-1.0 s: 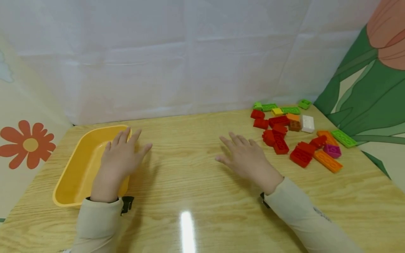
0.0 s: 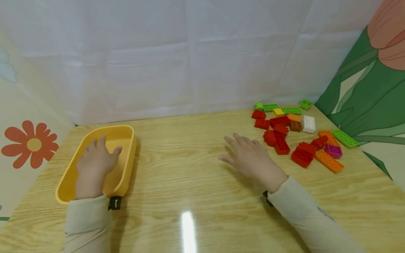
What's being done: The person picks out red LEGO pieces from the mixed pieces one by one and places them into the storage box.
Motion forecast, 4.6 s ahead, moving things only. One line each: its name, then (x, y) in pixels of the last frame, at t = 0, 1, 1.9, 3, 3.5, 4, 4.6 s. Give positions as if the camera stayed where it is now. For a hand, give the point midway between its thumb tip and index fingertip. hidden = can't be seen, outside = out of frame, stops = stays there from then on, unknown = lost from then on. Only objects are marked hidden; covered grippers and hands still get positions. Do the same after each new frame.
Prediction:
yellow plastic storage box: (98, 164) (102, 164) (127, 156) (147, 154) (159, 151) (176, 147) (188, 145)
left hand: (121, 141) (90, 158) (112, 150) (136, 147) (145, 145) (158, 144) (168, 143)

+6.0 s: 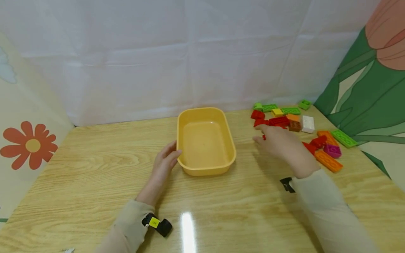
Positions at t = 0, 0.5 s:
right hand: (261, 134) (279, 136)

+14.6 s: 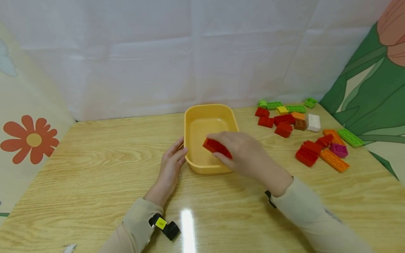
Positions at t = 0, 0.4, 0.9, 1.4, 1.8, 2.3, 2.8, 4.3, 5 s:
long red brick: (217, 148) (210, 155) (207, 161) (208, 161) stops
right hand: (219, 147) (214, 156) (212, 160) (213, 162) (213, 161) (213, 162) (221, 157) (295, 153) (302, 156)

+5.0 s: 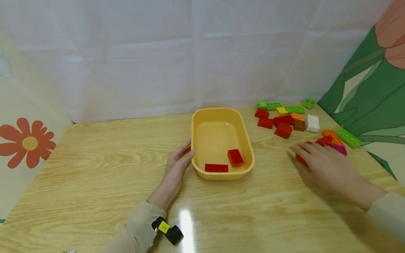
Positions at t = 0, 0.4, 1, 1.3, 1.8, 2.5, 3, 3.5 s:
wide red brick: (301, 160) (301, 160) (304, 158) (303, 158) (300, 156) (290, 154) (281, 148) hidden
right hand: (303, 157) (307, 156) (310, 158) (311, 158) (304, 158) (294, 155) (286, 149) unknown

